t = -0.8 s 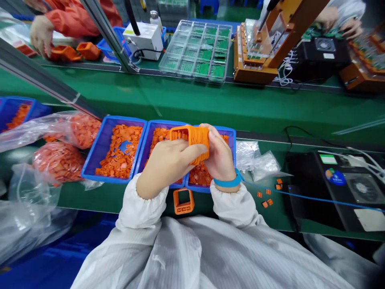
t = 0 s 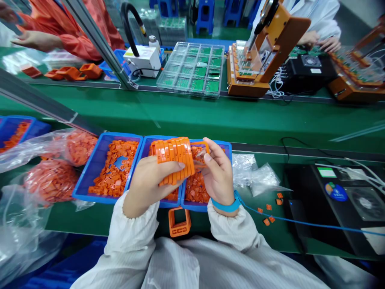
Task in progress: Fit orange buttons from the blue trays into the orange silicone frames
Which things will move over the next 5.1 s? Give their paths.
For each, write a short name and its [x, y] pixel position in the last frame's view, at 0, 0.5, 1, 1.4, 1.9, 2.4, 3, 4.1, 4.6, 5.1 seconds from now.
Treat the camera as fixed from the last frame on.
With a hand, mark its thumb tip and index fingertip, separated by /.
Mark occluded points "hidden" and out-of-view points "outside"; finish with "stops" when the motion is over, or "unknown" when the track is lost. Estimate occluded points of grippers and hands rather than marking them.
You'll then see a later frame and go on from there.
stack of orange silicone frames: [174, 159] [193, 167] [195, 166] [197, 168] [202, 178] [182, 121] [179, 116] [155, 119] stops
left hand: [188, 172]/[183, 167] [195, 179]/[203, 183] [194, 177]/[207, 177] [203, 180]/[216, 177] [206, 192]/[224, 191] [187, 136]/[193, 128] [179, 127]/[185, 116] [154, 138]/[155, 127] unknown
right hand: [204, 154]/[205, 141] [218, 153]/[205, 153] [219, 148]/[200, 150] [222, 146]/[199, 150] [227, 145]/[200, 154] [240, 145]/[224, 139] [189, 175]/[186, 179] [199, 167]/[196, 173] [231, 161]/[228, 163] [235, 175]/[233, 177]

